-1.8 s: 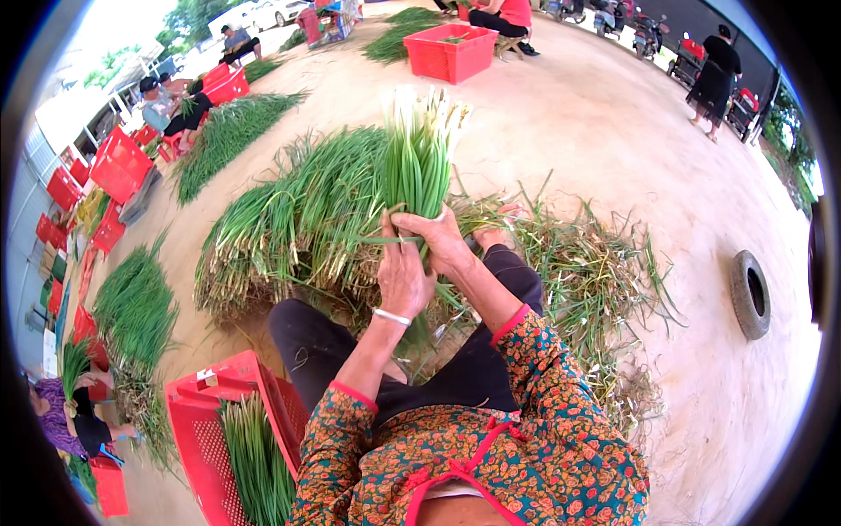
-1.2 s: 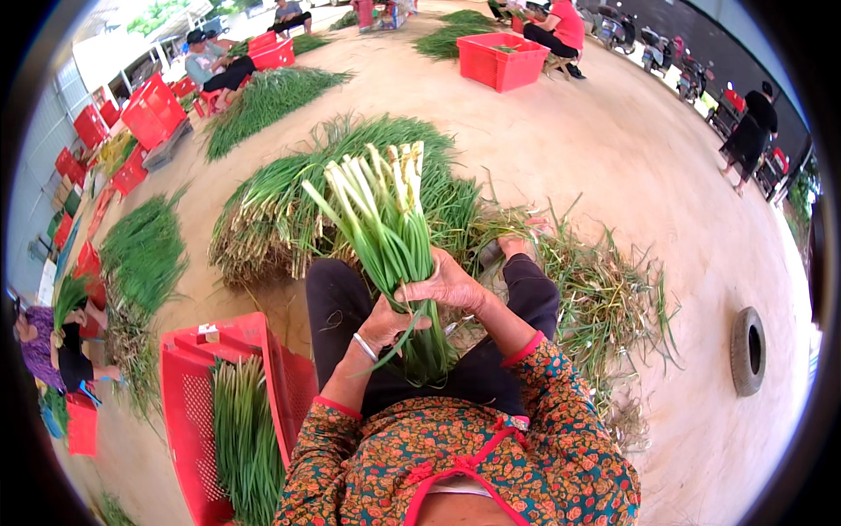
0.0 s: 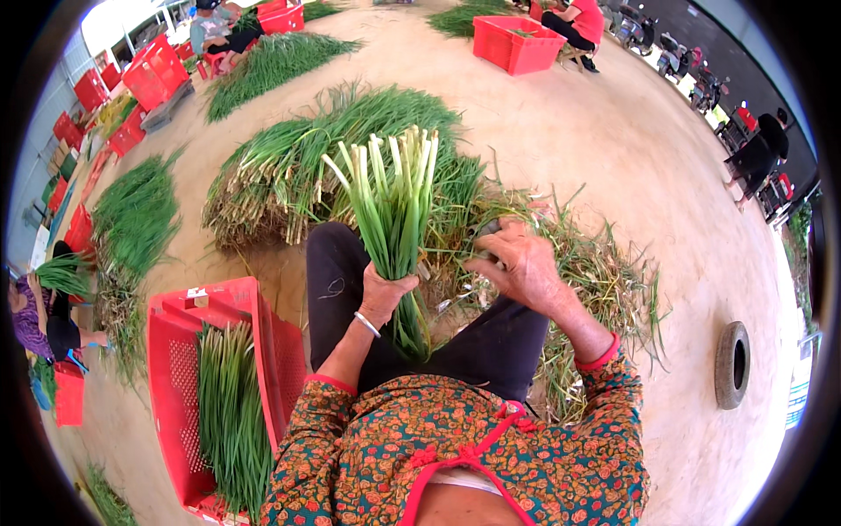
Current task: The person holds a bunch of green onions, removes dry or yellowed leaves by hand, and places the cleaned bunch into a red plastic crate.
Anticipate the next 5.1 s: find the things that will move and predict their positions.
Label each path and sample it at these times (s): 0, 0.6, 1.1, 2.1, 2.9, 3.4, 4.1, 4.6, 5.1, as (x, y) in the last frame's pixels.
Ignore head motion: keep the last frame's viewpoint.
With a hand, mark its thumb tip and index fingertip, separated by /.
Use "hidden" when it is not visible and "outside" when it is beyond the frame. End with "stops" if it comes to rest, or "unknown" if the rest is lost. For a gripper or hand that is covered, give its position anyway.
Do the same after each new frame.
bunch of green onions: (393, 237) (403, 245) (410, 246) (429, 246) (450, 264) (459, 271) (460, 266) (436, 253) (439, 263)
left hand: (415, 278)/(411, 253) (420, 276)/(407, 257) (427, 290)/(415, 264) (414, 288)/(401, 258) (418, 299)/(413, 265) (418, 300)/(421, 270) (419, 301)/(420, 268) (421, 290)/(409, 262) (421, 293)/(411, 258)
right hand: (472, 263)/(480, 248) (412, 295)/(423, 292) (449, 227)/(451, 217) (437, 214)/(451, 212) (475, 226)/(473, 222) (487, 228)/(481, 227) (490, 222)/(491, 234) (522, 307)/(523, 313) (467, 243)/(457, 226)

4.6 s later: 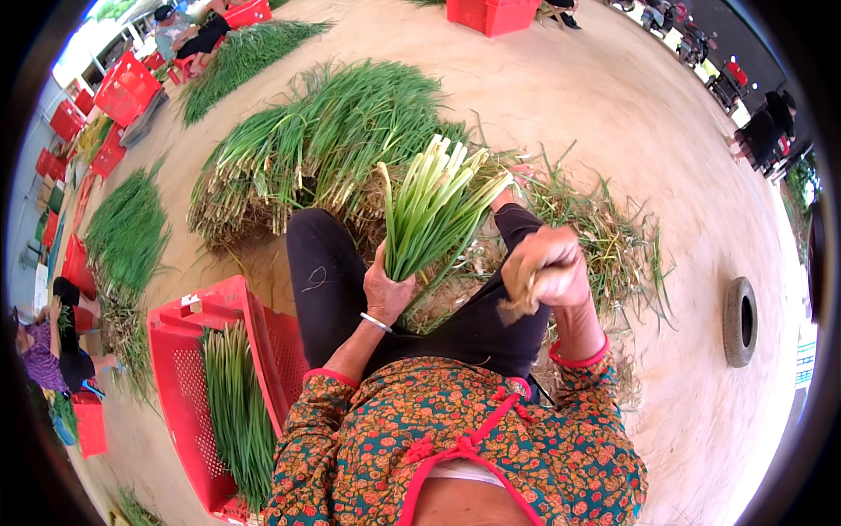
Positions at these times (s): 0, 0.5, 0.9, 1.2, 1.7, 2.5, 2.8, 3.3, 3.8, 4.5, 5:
bunch of green onions: (423, 226) (427, 236) (435, 232) (439, 219) (439, 235) (443, 220) (427, 212) (406, 210) (401, 217) (405, 217) (411, 224)
right hand: (511, 281)/(514, 287) (448, 215)/(435, 198) (449, 195)/(445, 188) (508, 123)/(508, 119) (455, 177)/(466, 172) (570, 110)/(575, 119) (518, 266)/(524, 262) (437, 197)/(445, 194) (502, 246)/(507, 242) (420, 267)/(415, 268) (483, 184)/(482, 169)

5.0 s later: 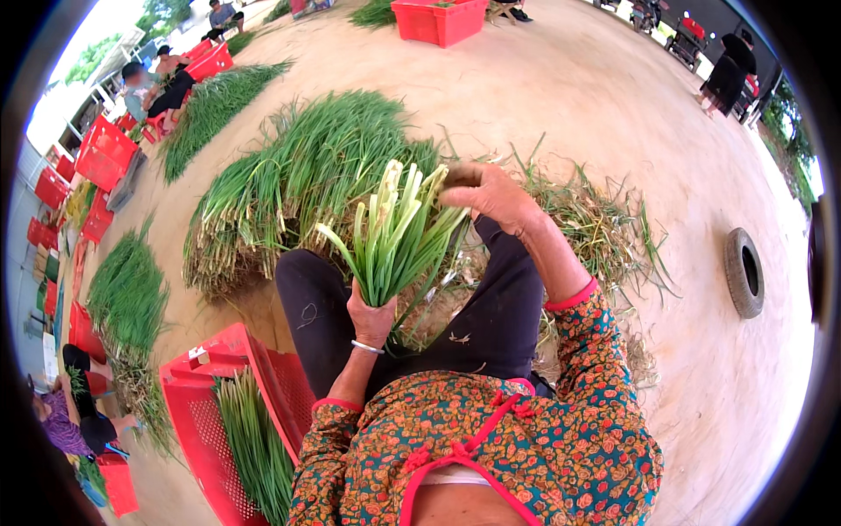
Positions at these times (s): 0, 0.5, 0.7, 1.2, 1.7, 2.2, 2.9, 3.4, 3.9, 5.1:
bunch of green onions: (389, 250) (393, 253) (390, 250) (382, 241) (380, 246) (364, 274) (367, 272) (366, 262) (333, 236) (306, 246)
left hand: (392, 288)/(375, 272) (399, 297)/(385, 278) (402, 298)/(390, 279) (409, 291)/(402, 270) (390, 333)/(394, 289) (369, 253)/(344, 188) (379, 243)/(366, 225) (430, 387)/(445, 382) (394, 359)/(389, 329) (369, 346)/(366, 327)
right hand: (445, 200)/(443, 185) (447, 206)/(445, 209) (470, 187)/(467, 191) (444, 265)/(425, 219) (377, 287)/(366, 267) (374, 319)/(366, 287) (431, 290)/(380, 297) (393, 288)/(355, 294) (331, 310)/(329, 281) (369, 255)/(359, 229)

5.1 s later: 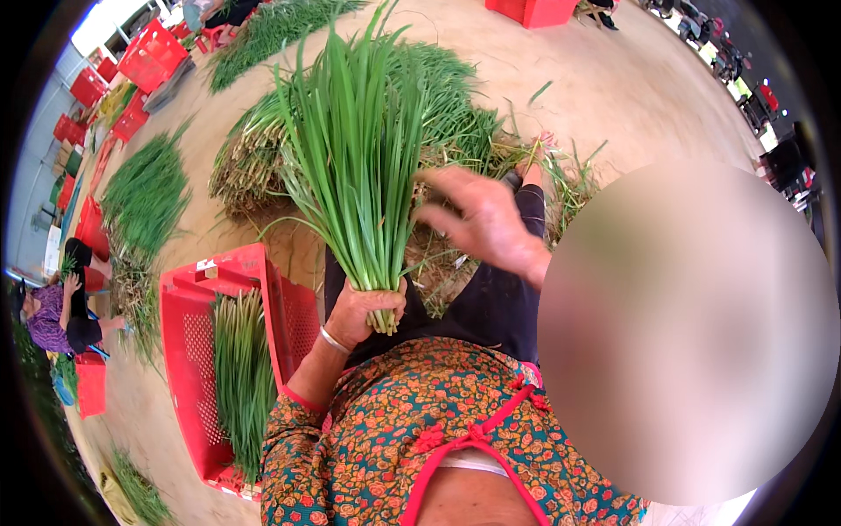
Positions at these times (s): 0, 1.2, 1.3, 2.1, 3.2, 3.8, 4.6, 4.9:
bunch of green onions: (361, 178) (357, 202) (355, 201) (352, 185) (351, 182) (344, 175) (342, 175) (357, 165)
left hand: (400, 298)/(400, 278) (370, 332)/(389, 302) (370, 331)/(390, 299) (371, 321)/(389, 286) (369, 306)/(388, 279) (373, 283)/(389, 261) (373, 293)/(386, 252) (383, 288)/(395, 254)
right hand: (430, 205)/(428, 175) (513, 101)/(509, 98) (516, 105)/(513, 100) (493, 142)/(493, 145) (493, 199)/(502, 196) (496, 139)/(497, 142) (516, 179)/(518, 186) (440, 216)/(449, 209)

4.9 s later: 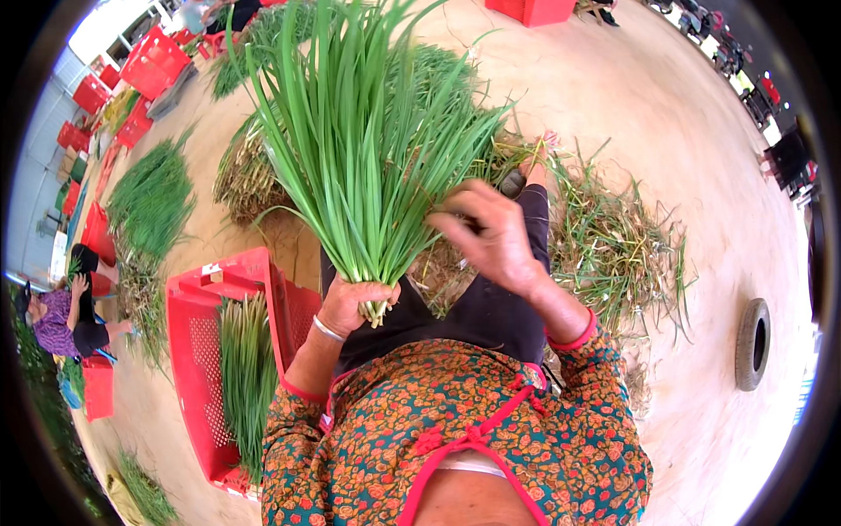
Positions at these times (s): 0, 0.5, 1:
left hand: (386, 291)/(397, 256) (374, 302)/(385, 250) (371, 314)/(384, 261)
right hand: (441, 218)/(450, 212) (437, 202)/(432, 205) (428, 188)/(423, 181)

